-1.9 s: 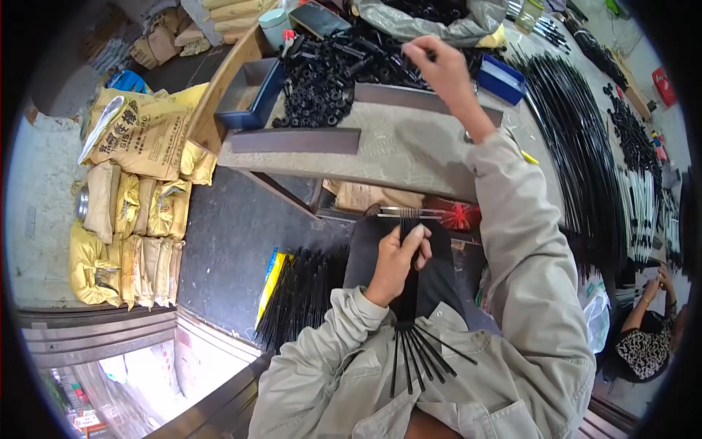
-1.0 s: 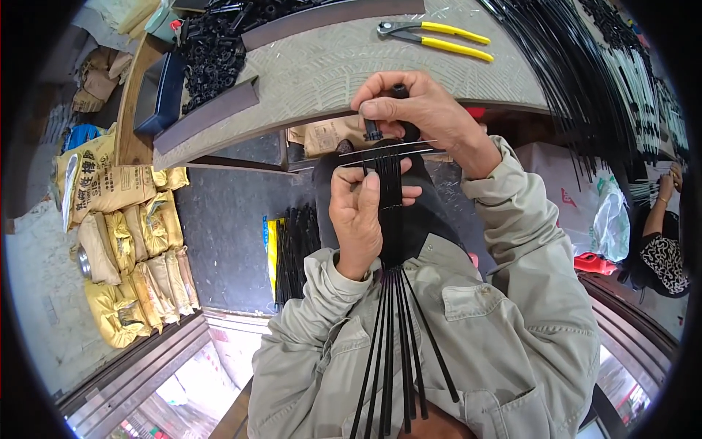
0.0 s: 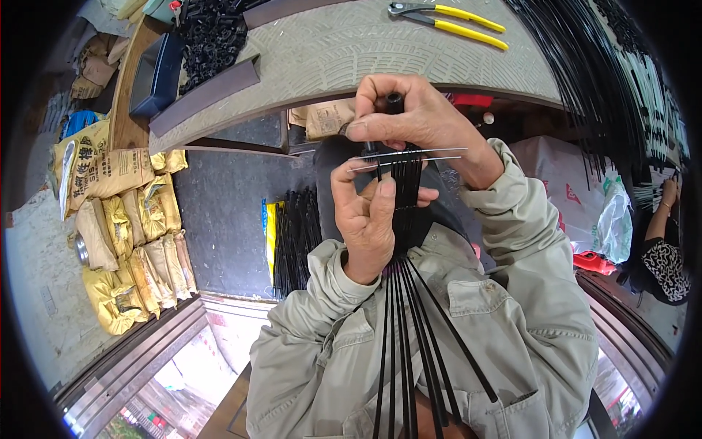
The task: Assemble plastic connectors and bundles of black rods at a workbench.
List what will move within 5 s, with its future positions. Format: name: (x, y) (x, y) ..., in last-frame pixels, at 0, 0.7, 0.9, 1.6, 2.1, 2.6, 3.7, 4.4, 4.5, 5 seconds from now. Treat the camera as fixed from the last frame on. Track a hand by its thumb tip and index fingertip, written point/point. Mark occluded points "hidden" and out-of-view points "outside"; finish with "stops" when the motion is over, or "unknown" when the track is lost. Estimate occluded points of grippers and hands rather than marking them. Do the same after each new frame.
bundle of wired black rods: (399, 250) (395, 244) (391, 245) (389, 256) (391, 251) (396, 258) (392, 257) (380, 264) stops
short black plastic connector: (371, 149) (355, 136) (349, 134) (347, 141) (338, 155) (327, 159) (335, 159) (373, 154) (371, 156) hidden
long black plastic tube connector: (394, 104) (411, 125) (420, 180) (431, 175) (413, 179) (392, 194) (405, 185) (363, 115) (350, 115) (352, 116)
left hand: (386, 181)/(370, 157) (376, 179)/(364, 151) (364, 167)/(356, 146) (365, 176)/(346, 154) (346, 187)/(331, 170) (330, 184)/(332, 159) (327, 187)/(332, 161) (366, 178)/(364, 152) (365, 179)/(362, 154) (367, 176)/(364, 147)
right hand: (355, 134)/(369, 125) (388, 76)/(362, 88) (429, 129)/(392, 126) (412, 149)/(402, 137) (367, 188)/(369, 185) (356, 185)/(352, 173) (357, 190)/(362, 187) (339, 98)/(344, 110) (338, 112)/(332, 109) (354, 131)/(323, 92)

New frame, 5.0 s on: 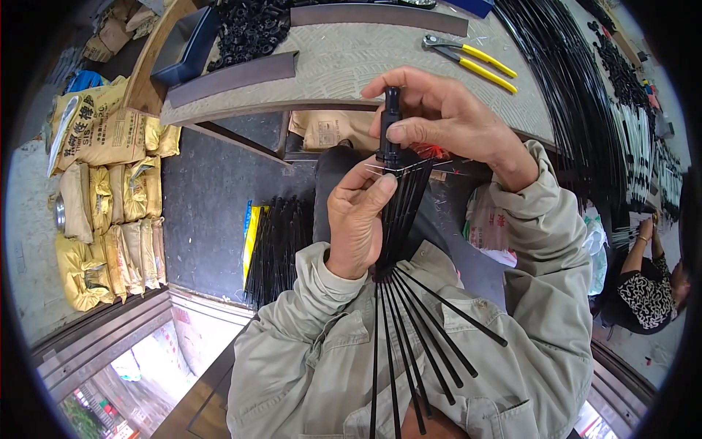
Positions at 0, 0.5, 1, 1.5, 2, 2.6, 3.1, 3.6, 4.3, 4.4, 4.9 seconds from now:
bundle of wired black rods: (386, 263) (386, 262) (386, 262) (386, 262) (391, 261) (392, 259) (397, 259) (398, 260) (402, 259) (405, 260) (377, 232)
long black plastic tube connector: (391, 124) (380, 126) (379, 125) (379, 134) (344, 148) (317, 149) (313, 152) (309, 160) (310, 170) (311, 172) (355, 151)
left hand: (389, 180)/(387, 155) (384, 177)/(380, 151) (384, 175)/(378, 148) (380, 180)/(374, 152) (351, 191)/(353, 158) (319, 194)/(336, 165) (320, 193)/(336, 162) (316, 199)/(336, 166) (314, 203)/(332, 167) (316, 209)/(336, 172) (327, 194)/(363, 149)
right hand: (392, 136)/(367, 98) (385, 138)/(355, 86) (386, 136)/(355, 88) (387, 150)/(352, 100) (379, 180)/(398, 149) (360, 193)/(364, 164) (354, 201)/(349, 192) (353, 199)/(340, 193) (356, 212)/(347, 195) (357, 215)/(347, 200) (371, 203)/(369, 188)

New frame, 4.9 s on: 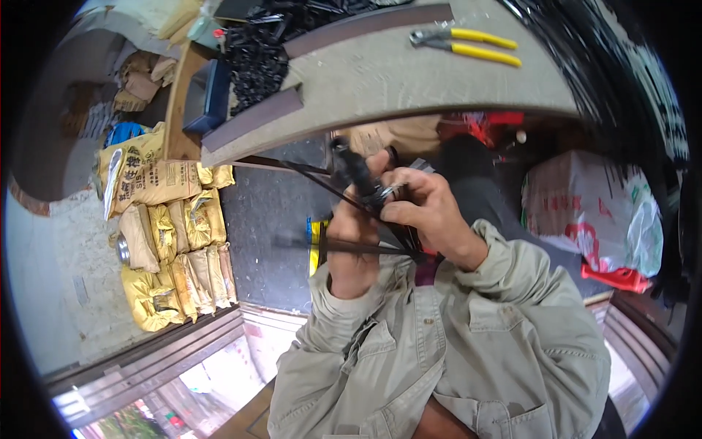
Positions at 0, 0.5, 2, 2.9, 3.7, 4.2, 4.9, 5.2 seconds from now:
bundle of wired black rods: (389, 239) (318, 230) (296, 233) (298, 233) (304, 243) (310, 254) (332, 220) (353, 216)
long black plastic tube connector: (354, 168) (324, 190) (284, 211) (288, 212) (292, 230) (307, 245) (330, 200) (366, 206)
left hand: (332, 212)/(365, 164) (338, 217)/(326, 195) (298, 226)/(297, 209) (300, 229)/(308, 206) (307, 245)/(324, 214) (326, 257)/(338, 227) (375, 201)/(360, 189) (393, 214)/(383, 207)
right hand: (382, 212)/(381, 198) (356, 229)/(368, 212) (330, 226)/(334, 218) (337, 231)/(339, 221) (342, 242)/(346, 228) (349, 249)/(340, 201) (444, 84)/(441, 59) (455, 47)/(467, 35)

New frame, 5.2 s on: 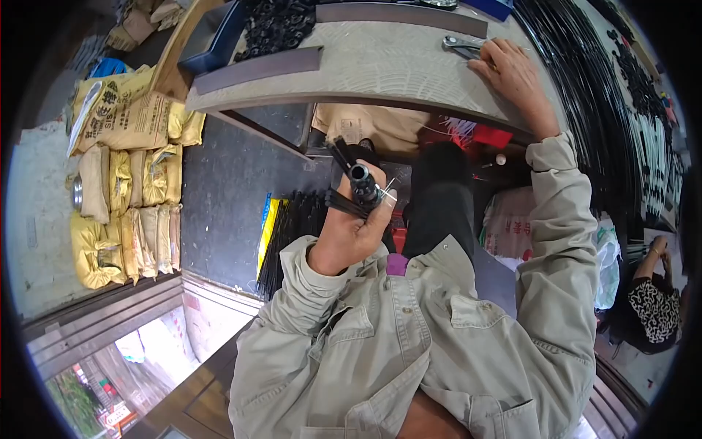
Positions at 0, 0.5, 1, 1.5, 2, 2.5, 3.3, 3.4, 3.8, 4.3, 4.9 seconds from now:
bundle of wired black rods: (349, 192) (364, 215) (374, 221) (374, 222) (352, 244) (333, 220) (350, 203) (348, 202) (361, 213) (343, 253) (344, 266)
long black plastic tube connector: (364, 184) (375, 213) (389, 217) (387, 218) (367, 237) (346, 219) (364, 196) (364, 195) (379, 203) (367, 243) (370, 256)
yellow-handled pliers: (478, 53) (500, 107) (462, 188) (494, 188) (444, 156) (448, 187) (455, 181) (450, 184) (447, 208) (442, 238) (443, 265)
left hand: (389, 198)/(383, 188) (389, 212)/(378, 202) (401, 216)/(387, 201) (398, 213)/(392, 203) (400, 224)/(384, 211) (388, 212)/(374, 202) (391, 201)/(380, 188) (390, 202)/(379, 190) (402, 217)/(396, 186) (399, 279)/(404, 220) (394, 289)/(414, 230)
right hand: (475, 63)/(490, 55) (487, 135)/(480, 121) (461, 161)/(465, 168) (469, 203)/(466, 176) (403, 217)/(409, 201) (448, 200)/(439, 176) (444, 155)/(447, 154) (447, 171)/(437, 155) (476, 224)/(466, 205) (463, 266)/(455, 225) (473, 300)/(469, 295)

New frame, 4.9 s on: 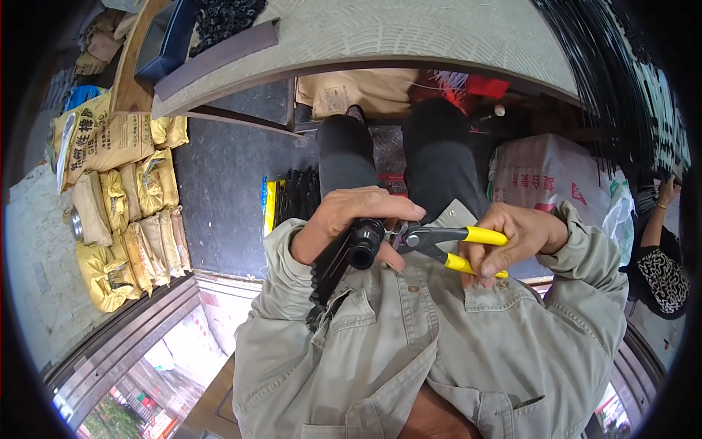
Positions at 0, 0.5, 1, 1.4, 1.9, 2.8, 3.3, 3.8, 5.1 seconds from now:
bundle of wired black rods: (336, 259) (346, 228) (361, 235) (355, 240) (329, 229) (294, 217) (298, 213) (287, 212) (280, 240)
long black plastic tube connector: (364, 244) (368, 215) (375, 218) (374, 224) (356, 213) (296, 201) (285, 203) (293, 194) (303, 223)
yellow-handled pliers: (450, 245) (474, 193) (458, 208) (458, 234) (442, 215) (393, 155) (420, 138) (393, 150) (418, 216)
left hand: (396, 277)/(412, 208) (411, 245)/(405, 166) (413, 249)/(414, 180) (403, 263)/(410, 204) (398, 259)/(403, 193) (362, 200)/(306, 131) (352, 191)/(288, 124) (366, 185)/(293, 128) (360, 255)/(367, 192)
right hand: (487, 280)/(481, 274) (517, 207)/(493, 178) (504, 221)/(488, 200) (497, 281)/(460, 213) (492, 250)/(458, 190) (423, 171)/(406, 152) (412, 180)/(401, 142) (362, 198)/(373, 182) (458, 247)/(422, 208)

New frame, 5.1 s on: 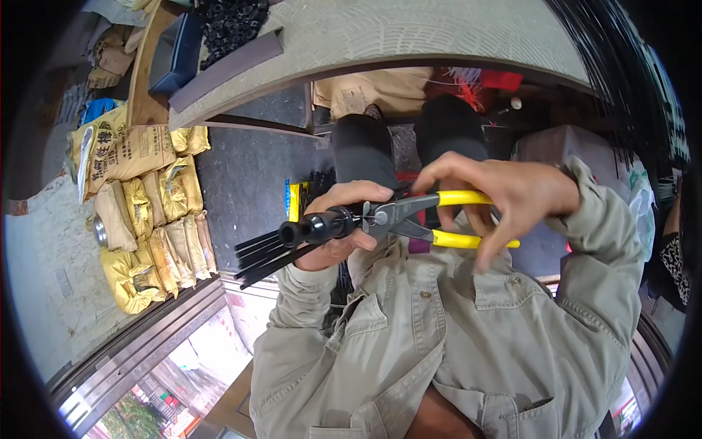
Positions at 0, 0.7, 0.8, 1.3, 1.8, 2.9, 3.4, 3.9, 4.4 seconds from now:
bundle of wired black rods: (294, 244) (296, 225) (291, 218) (295, 200) (297, 194) (288, 186) (294, 164) (293, 155) (315, 131)
long black plastic tube connector: (316, 227) (315, 207) (309, 197) (320, 177) (319, 158) (307, 159) (305, 148) (315, 132) (345, 99)
yellow-handled pliers: (430, 217) (417, 175) (416, 174) (420, 163) (425, 172) (411, 167) outside outside (394, 10)
left hand: (372, 257)/(378, 194) (371, 229)/(358, 167) (368, 220)/(356, 165) (318, 207)/(363, 154) (301, 198)/(366, 149) (300, 190)/(357, 158) (295, 156)/(339, 122) (301, 142)/(346, 116) (310, 126)/(373, 102)
right hand: (470, 247)/(433, 208) (467, 175)/(444, 154) (465, 178)/(441, 158) (472, 168)/(440, 141) (461, 192)/(444, 162) (442, 185)/(432, 163) outside outside (382, 77)/(385, 86)

